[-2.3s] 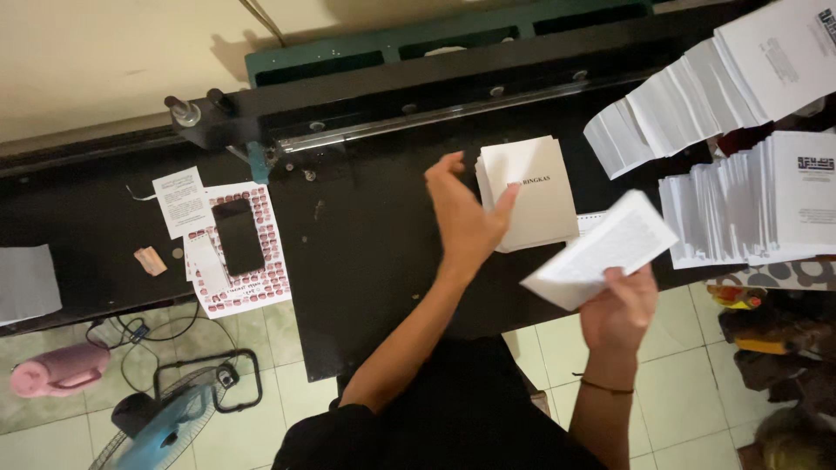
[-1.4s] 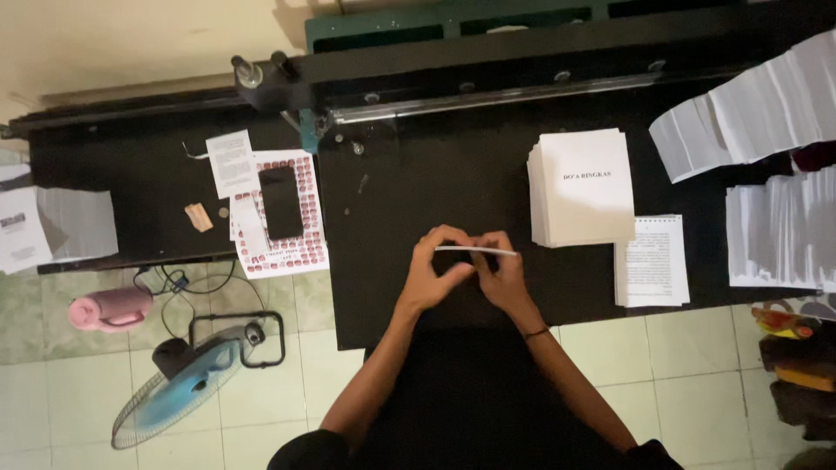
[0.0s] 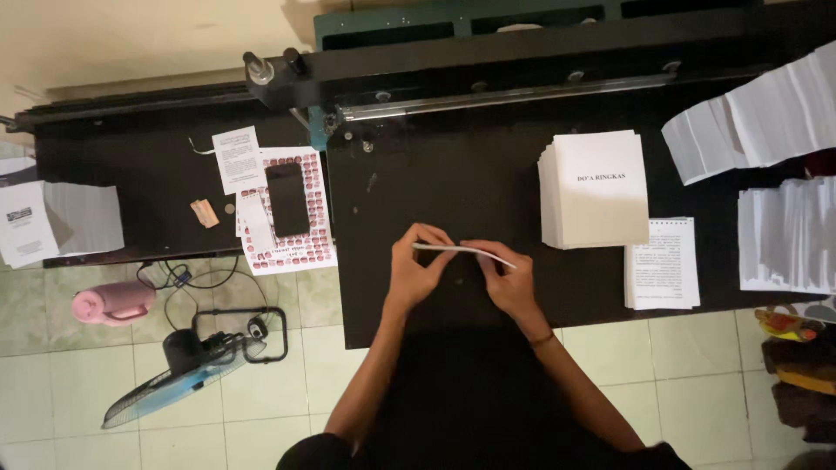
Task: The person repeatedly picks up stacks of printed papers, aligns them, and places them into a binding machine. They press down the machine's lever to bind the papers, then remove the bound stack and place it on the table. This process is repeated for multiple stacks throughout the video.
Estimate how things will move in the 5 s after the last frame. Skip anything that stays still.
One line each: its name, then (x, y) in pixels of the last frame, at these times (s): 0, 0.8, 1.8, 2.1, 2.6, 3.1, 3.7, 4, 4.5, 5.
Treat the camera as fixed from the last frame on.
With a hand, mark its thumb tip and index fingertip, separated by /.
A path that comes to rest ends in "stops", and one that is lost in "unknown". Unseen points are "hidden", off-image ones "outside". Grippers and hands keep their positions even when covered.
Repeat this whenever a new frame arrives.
bundle of printed text pages: (466, 251) (458, 239) (439, 153) (437, 139) (435, 137) (436, 137) (438, 136) (437, 136) (439, 143) (459, 215)
left hand: (459, 249)/(443, 248) (461, 242)/(448, 239) (433, 193)/(427, 175) (433, 177)/(432, 170) (432, 179)/(430, 176) (426, 177)/(429, 177) (427, 177)/(429, 179) (426, 178)/(428, 179) (425, 172)/(416, 161) (448, 219)/(439, 198)
right hand: (477, 251)/(464, 245) (474, 248)/(485, 250) (456, 181)/(471, 156) (453, 157)/(469, 136) (457, 171)/(464, 133) (458, 172)/(465, 131) (460, 173)/(468, 132) (459, 172)/(468, 133) (460, 161)/(461, 158) (484, 247)/(479, 246)

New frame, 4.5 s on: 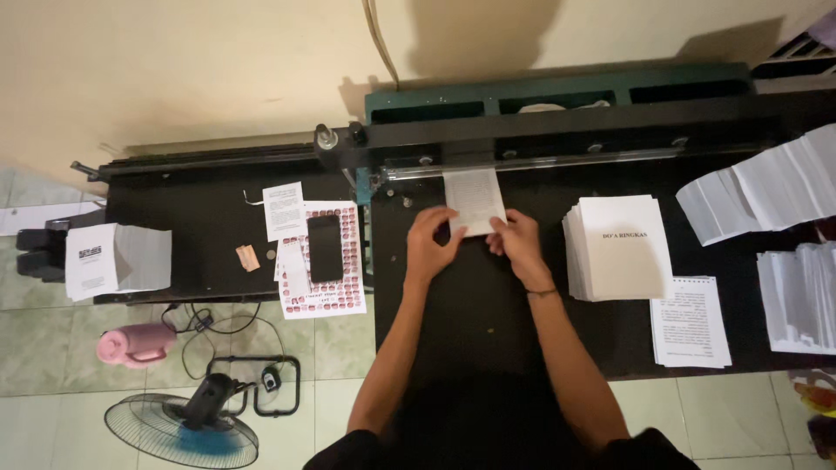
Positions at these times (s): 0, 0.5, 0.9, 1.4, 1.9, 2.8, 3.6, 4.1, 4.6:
bundle of printed text pages: (474, 201) (494, 264) (544, 317) (686, 321) (693, 328) stops
paper bundle with DO'A RINGKAS title page: (626, 247) (626, 247) (626, 247) (626, 247) (626, 247) (624, 246) (579, 281) (522, 302) (526, 318)
left hand: (464, 226)/(456, 216) (490, 266)/(480, 248) (512, 284)/(502, 269) (511, 276)/(506, 273) (609, 273)/(592, 235) (620, 281)/(592, 236) (580, 289)/(552, 254) (527, 306)/(505, 287) (524, 312)/(518, 312)
right hand: (492, 218)/(492, 215) (518, 296)/(513, 295) (578, 357)/(576, 346) (667, 362)/(685, 323) (667, 265)/(687, 255) (651, 262)/(676, 254) (612, 304)/(637, 283) (528, 306)/(554, 299) (522, 311)/(537, 313)

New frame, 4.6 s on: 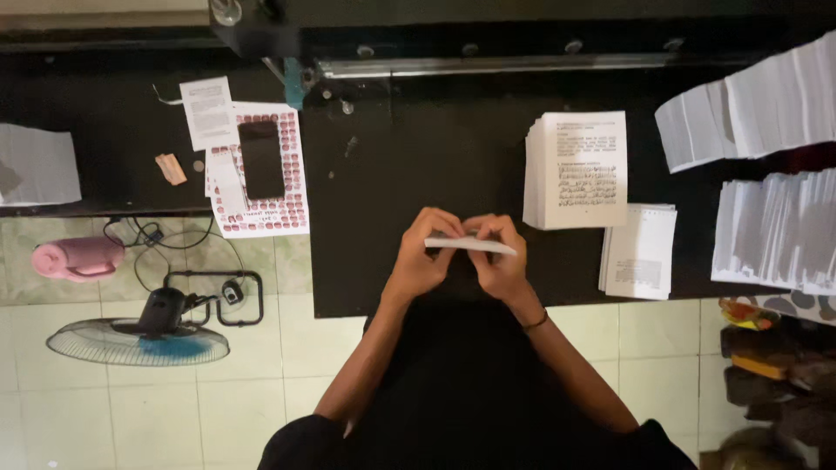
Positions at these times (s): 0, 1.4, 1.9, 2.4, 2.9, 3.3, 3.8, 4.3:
paper bundle with DO'A RINGKAS title page: (470, 244) (429, 127) (420, 99) (419, 97) (419, 96) (418, 96) (422, 117) (437, 188)
left hand: (465, 239)/(458, 240) (414, 148)/(399, 139) (414, 145)/(415, 136) (416, 143)/(417, 139) (407, 142)/(409, 142) (408, 143)/(408, 142) (411, 145)/(372, 104) (429, 195)/(423, 181)
right hand: (464, 238)/(480, 240) (442, 153)/(464, 124) (435, 119)/(456, 97) (448, 134)/(457, 105) (445, 132)/(456, 106) (446, 133)/(456, 106) (449, 151)/(461, 129) (467, 231)/(481, 210)

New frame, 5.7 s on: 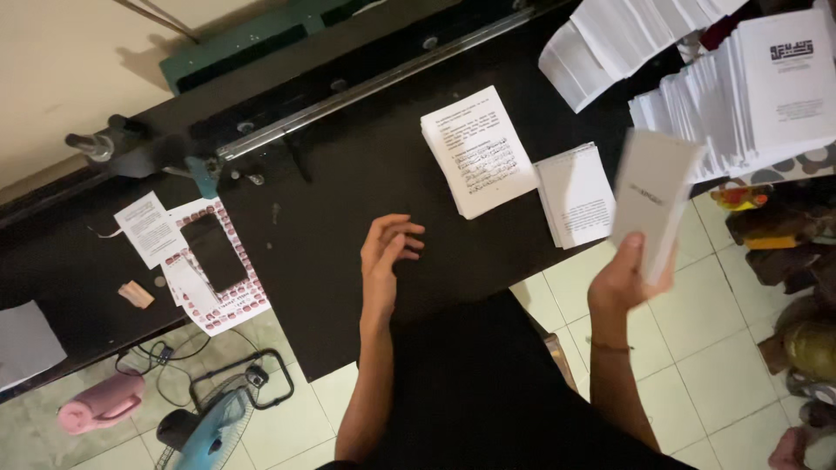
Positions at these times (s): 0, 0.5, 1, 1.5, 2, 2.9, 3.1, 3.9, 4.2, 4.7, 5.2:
paper bundle with DO'A RINGKAS title page: (656, 202) (573, 201) stops
paper bundle with Latin and Arabic text: (481, 150) (481, 150) (486, 150) (486, 177) (403, 246) (327, 164) (314, 153) (310, 153) (307, 154) (307, 158) (343, 222)
left hand: (400, 233)/(408, 218) (445, 218)/(435, 185) (469, 202)/(438, 162) (452, 204)/(407, 166) (399, 249)/(386, 249) (331, 202)/(309, 184) (330, 200)/(328, 187) (321, 195)/(319, 193) (320, 194)/(319, 191) (321, 195)/(317, 196) (359, 235)/(325, 218)
right hand: (625, 224)/(651, 218) (548, 188)/(559, 170) (496, 152)/(514, 137) (501, 186)/(522, 171) (397, 252)/(403, 243) (358, 181)/(366, 151) (344, 163)/(351, 138) (357, 171)/(354, 143) (359, 171)/(356, 142) (351, 170)/(358, 139) (397, 241)/(405, 211)

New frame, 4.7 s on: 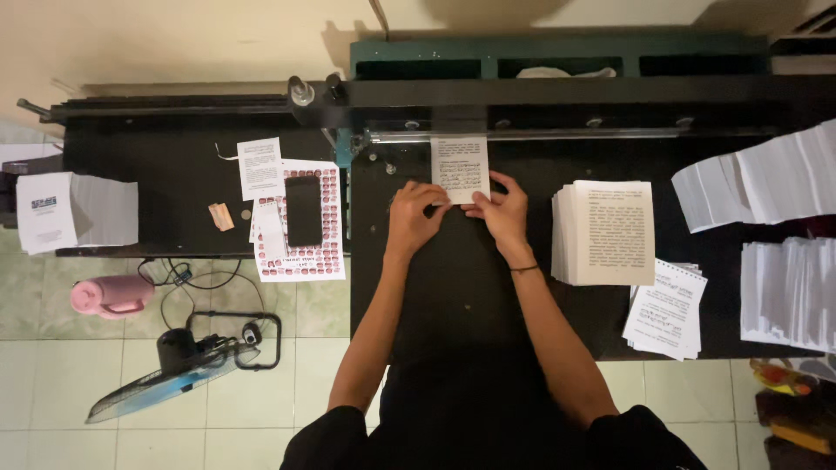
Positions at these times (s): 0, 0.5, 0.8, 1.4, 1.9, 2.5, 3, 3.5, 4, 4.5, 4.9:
paper bundle with Latin and Arabic text: (460, 170) (488, 240) (535, 274) (718, 316) (689, 307) stops
bundle of dense paragraph pages: (614, 232) (614, 232) (614, 232) (614, 232) (614, 232) (621, 229) (630, 234) (630, 234) (634, 232) (578, 256) (502, 276)
left hand: (449, 205)/(447, 204) (484, 255)/(454, 227) (515, 278)/(513, 261) (499, 279)/(497, 272) (503, 272)/(506, 266) (586, 263)/(580, 221) (593, 265)/(595, 224) (589, 266)/(597, 226) (591, 266)/(597, 225) (583, 274)/(548, 223) (501, 285)/(492, 274)
right hand: (477, 194)/(493, 171) (505, 274)/(522, 251) (541, 305)/(558, 282) (668, 332)/(690, 314) (637, 321)/(732, 301) (632, 237)/(660, 234) (639, 239)/(665, 240) (642, 242)/(672, 242) (645, 242)/(677, 243) (584, 275)/(612, 270) (497, 284)/(512, 280)

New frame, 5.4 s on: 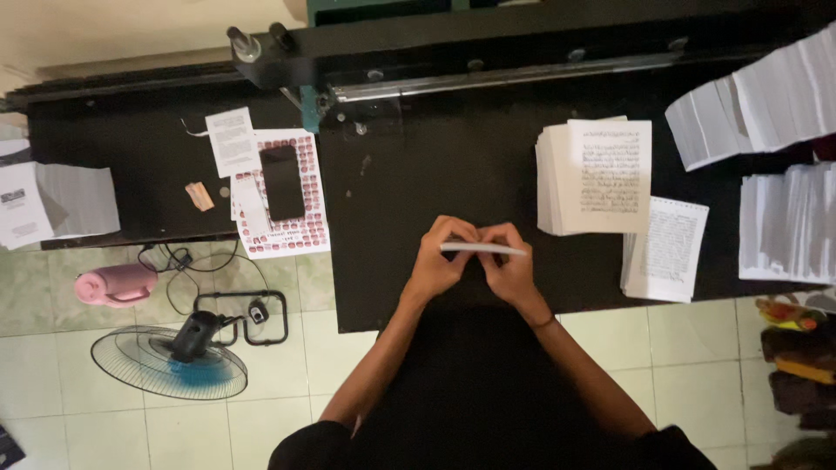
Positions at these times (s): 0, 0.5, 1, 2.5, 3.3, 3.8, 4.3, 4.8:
bundle of dense paragraph pages: (483, 248) (455, 171) (432, 133) (433, 122) (441, 179) (478, 208) (476, 247) (752, 272)
left hand: (479, 249)/(474, 244) (442, 188)/(434, 173) (428, 173)/(421, 148) (428, 163)/(428, 155) (437, 187)/(414, 168) (470, 217)/(463, 195) (487, 247)/(495, 190) (512, 241)/(506, 204)
right hand: (478, 246)/(485, 243) (460, 195)/(473, 170) (447, 151)/(466, 130) (456, 148)/(467, 114) (467, 210)/(480, 185) (487, 247)/(488, 217) (508, 332)/(474, 273) (722, 310)/(752, 279)

